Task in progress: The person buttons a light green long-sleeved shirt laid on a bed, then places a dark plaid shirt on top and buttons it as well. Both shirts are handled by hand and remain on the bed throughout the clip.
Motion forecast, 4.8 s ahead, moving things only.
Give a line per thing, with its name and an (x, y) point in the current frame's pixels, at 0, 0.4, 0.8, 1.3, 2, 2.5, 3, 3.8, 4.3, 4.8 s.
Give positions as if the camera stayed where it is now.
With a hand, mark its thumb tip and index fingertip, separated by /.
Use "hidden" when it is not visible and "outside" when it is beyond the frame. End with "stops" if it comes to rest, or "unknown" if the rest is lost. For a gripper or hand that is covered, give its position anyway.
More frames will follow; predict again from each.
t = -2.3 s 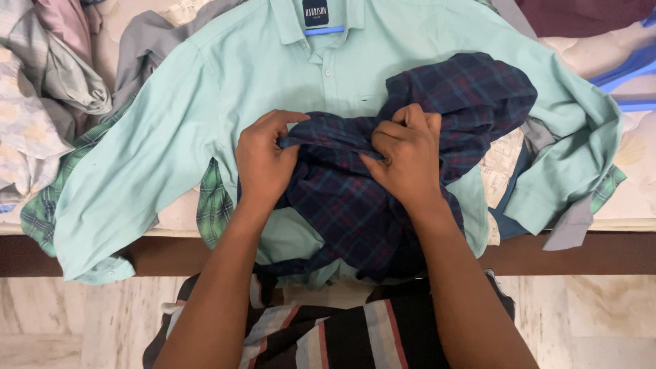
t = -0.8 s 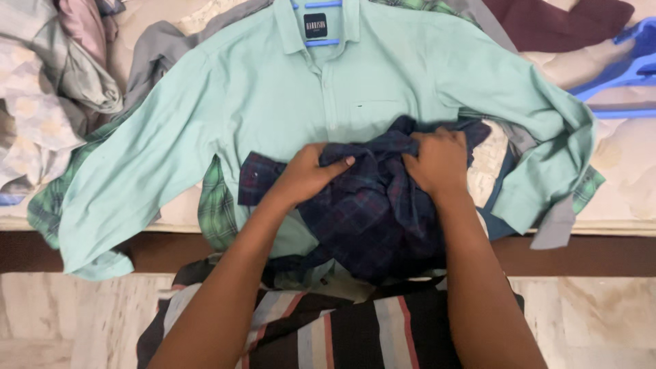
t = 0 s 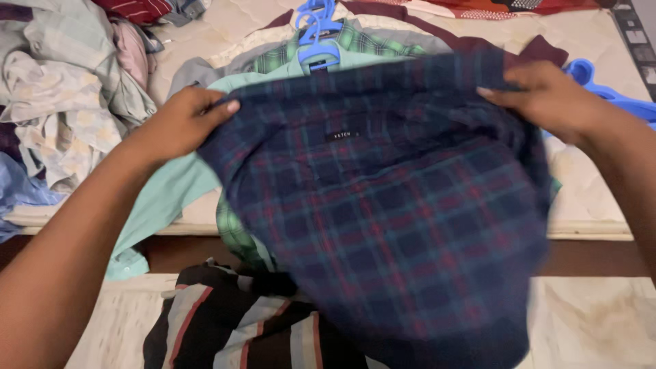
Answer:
dark navy plaid shirt: (390, 195) (347, 154) (361, 182) (357, 185) (364, 178) (367, 170) (374, 178) (375, 182) (383, 172) (374, 183)
blue plastic hanger: (609, 98) (609, 98) (609, 98) (609, 98) (609, 98) (600, 81) outside (321, 93) (327, 95) (325, 111)
left hand: (238, 106)/(235, 117) (224, 33)/(216, 33) (239, 99)/(238, 91) (254, 99)/(244, 91) (260, 115)/(239, 94) (267, 130)/(255, 112) (268, 121)/(257, 104) (250, 120)/(243, 108) (275, 131)/(267, 109) (255, 145)/(251, 128)
right hand: (487, 96)/(485, 97) (416, 33)/(430, 27) (411, 74)/(413, 81) (420, 98)/(425, 83) (567, 142)/(561, 125) (572, 123)/(563, 123) (513, 99)/(502, 83) (318, 165)/(310, 149) (318, 156)/(315, 147) (343, 149)/(339, 144)

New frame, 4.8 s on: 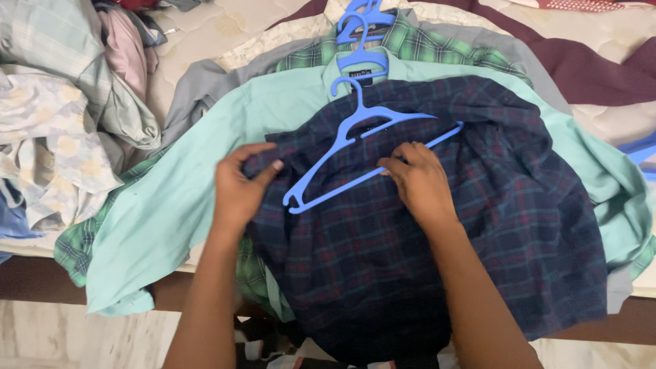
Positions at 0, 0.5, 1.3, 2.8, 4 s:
dark navy plaid shirt: (425, 220) (424, 220) (436, 216) (440, 219) (398, 216)
blue plastic hanger: (369, 133) (396, 127) (403, 117) stops
left hand: (278, 167)/(272, 147) (272, 153)/(261, 117) (360, 219)/(380, 182) (314, 166)/(305, 161) (288, 147)/(280, 143)
right hand: (385, 170)/(380, 163) (398, 168)/(388, 155) (371, 163)/(370, 148) (398, 161)/(398, 148) (415, 143)/(412, 135)

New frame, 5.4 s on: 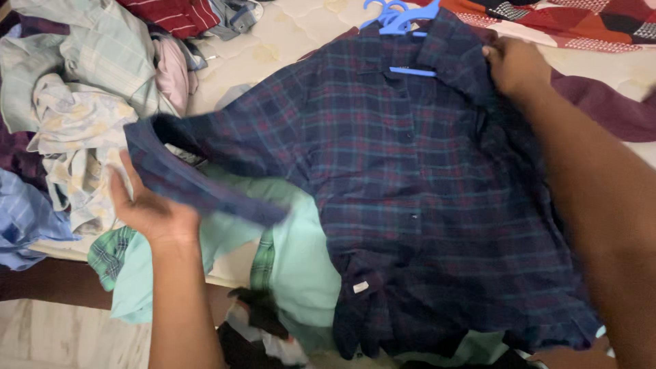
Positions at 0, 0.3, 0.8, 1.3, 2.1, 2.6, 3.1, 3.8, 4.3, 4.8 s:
dark navy plaid shirt: (420, 179) (411, 191) (421, 187) (425, 188) stops
blue plastic hanger: (412, 36) (418, 94) stops
left hand: (122, 175)/(130, 147) (152, 182)/(123, 186) (297, 174)/(290, 167) (396, 227)/(387, 225) (411, 223)/(403, 218) (392, 229)/(400, 215) (395, 232)/(402, 215) (400, 227)/(400, 211) (398, 224)/(415, 208) (397, 240)/(420, 213)
right hand: (486, 51)/(496, 49) (459, 91)/(479, 70) (414, 232)/(425, 221) (403, 236)/(403, 227) (393, 242)/(406, 233) (382, 249)/(397, 241) (381, 255)/(397, 240) (391, 272)/(386, 243) (409, 268)/(400, 237) (400, 254)/(403, 234)

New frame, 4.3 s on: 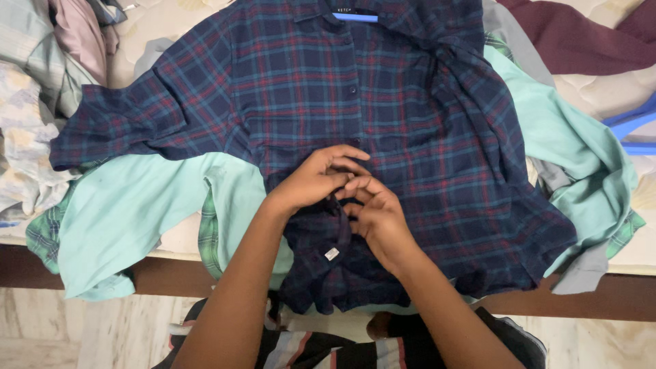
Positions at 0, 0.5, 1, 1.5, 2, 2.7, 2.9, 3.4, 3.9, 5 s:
dark navy plaid shirt: (374, 138) (376, 138) (376, 138) (372, 139) (375, 141) (369, 132) (371, 138) (356, 136) stops
left hand: (348, 176)/(367, 157) (347, 194)/(371, 162) (351, 187)/(362, 177) (350, 176)/(359, 161) (338, 150)/(346, 144) (371, 200)/(377, 197) (373, 185)/(384, 175) (369, 156)/(374, 141) (378, 166)/(382, 135) (357, 137)/(368, 133)
right hand: (359, 223)/(347, 191) (350, 209)/(351, 187) (360, 216)/(357, 179) (353, 222)/(358, 171) (348, 338)/(329, 333) (478, 141)/(485, 153) (520, 147)/(536, 138) (379, 184)/(385, 182) (419, 167)/(442, 153) (350, 215)/(364, 216)

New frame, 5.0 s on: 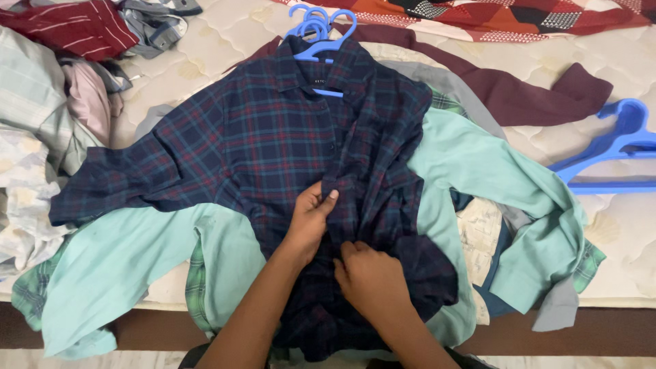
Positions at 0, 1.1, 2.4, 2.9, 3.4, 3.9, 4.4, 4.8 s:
left hand: (339, 190)/(349, 186) (338, 195)/(345, 193) (342, 198)/(346, 202) (350, 204)/(352, 202) (358, 209)/(353, 212) (358, 209)/(356, 211) (361, 215)/(361, 210) (350, 209)/(349, 199)
right hand: (336, 262)/(349, 262) (435, 196)/(438, 212) (450, 189)/(441, 200) (472, 213)/(478, 188) (433, 232)/(441, 226) (568, 213)/(585, 211) (352, 267)/(369, 256) (357, 279)/(372, 271)

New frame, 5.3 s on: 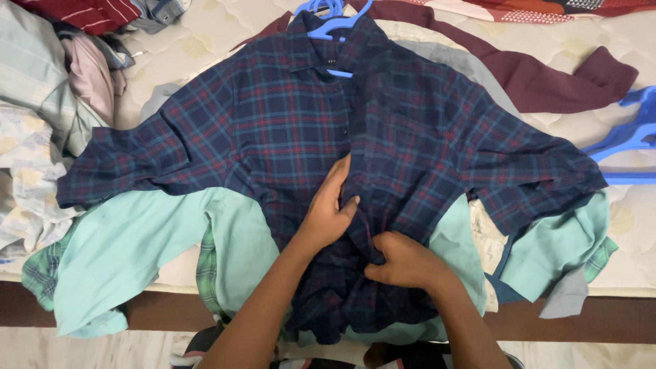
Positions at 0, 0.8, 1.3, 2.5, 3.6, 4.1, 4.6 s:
left hand: (358, 200)/(353, 151) (355, 202)/(332, 145) (351, 198)/(337, 145) (370, 205)/(368, 153) (339, 178)/(342, 161) (260, 174)/(249, 192) (267, 181)/(260, 194)
right hand: (370, 271)/(387, 262) (391, 261)/(379, 224) (368, 364)/(337, 330) (363, 254)/(368, 240) (365, 257)/(374, 251) (332, 275)/(323, 235) (361, 258)/(377, 210)

